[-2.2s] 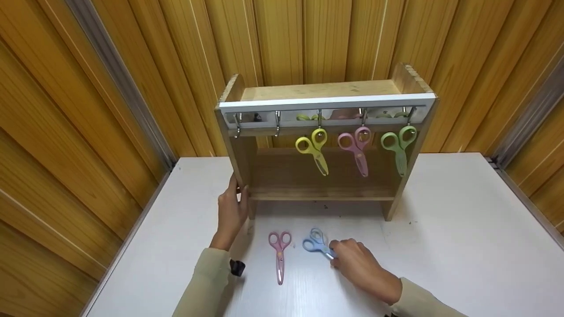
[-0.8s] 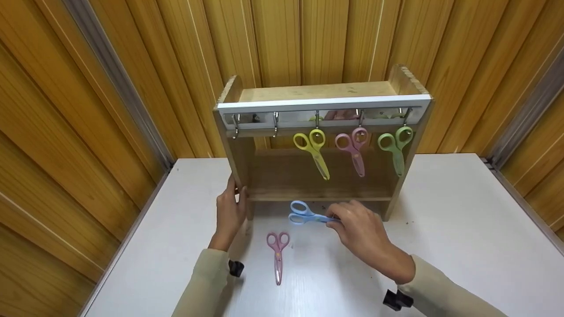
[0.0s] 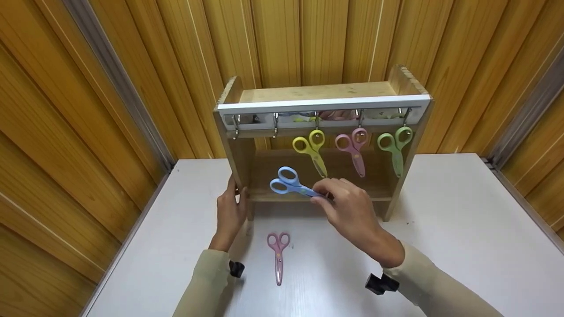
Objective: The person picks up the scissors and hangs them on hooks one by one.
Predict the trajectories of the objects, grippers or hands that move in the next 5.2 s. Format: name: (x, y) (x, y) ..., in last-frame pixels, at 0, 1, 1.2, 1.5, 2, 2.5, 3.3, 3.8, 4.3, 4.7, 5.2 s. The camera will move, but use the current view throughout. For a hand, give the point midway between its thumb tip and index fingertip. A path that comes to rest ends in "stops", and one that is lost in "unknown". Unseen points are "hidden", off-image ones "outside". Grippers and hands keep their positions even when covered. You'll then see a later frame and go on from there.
blue scissors: (297, 188) (282, 159) (280, 157) (279, 157) (280, 159) (279, 157) stops
right hand: (317, 200) (295, 174) (291, 173) (288, 173) (291, 174) (295, 178) (293, 180) (291, 187) (292, 203) (288, 228) (280, 252)

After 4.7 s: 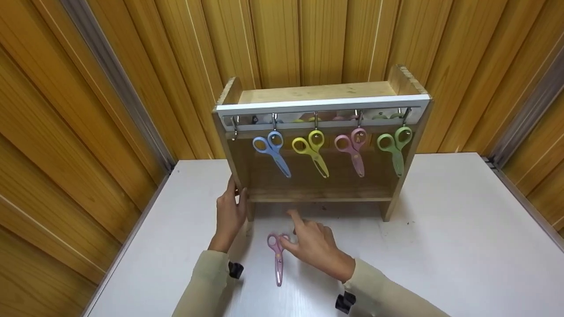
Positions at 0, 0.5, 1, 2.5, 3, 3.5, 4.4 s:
pink scissors: (279, 256) (279, 256) (278, 255) (294, 246) (294, 246) (293, 242) (289, 216)
right hand: (288, 229) (280, 253) (274, 262) (306, 255) (304, 255) (305, 248) (301, 225)

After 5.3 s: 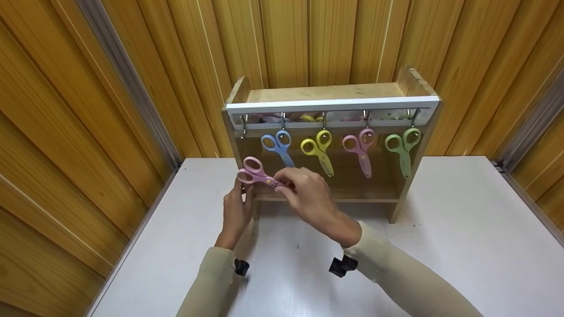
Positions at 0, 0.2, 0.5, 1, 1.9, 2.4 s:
pink scissors: (265, 179) (259, 172) (254, 163) (252, 156) stops
right hand: (279, 188) (272, 182) (266, 174) (262, 167) (263, 173) (267, 180)

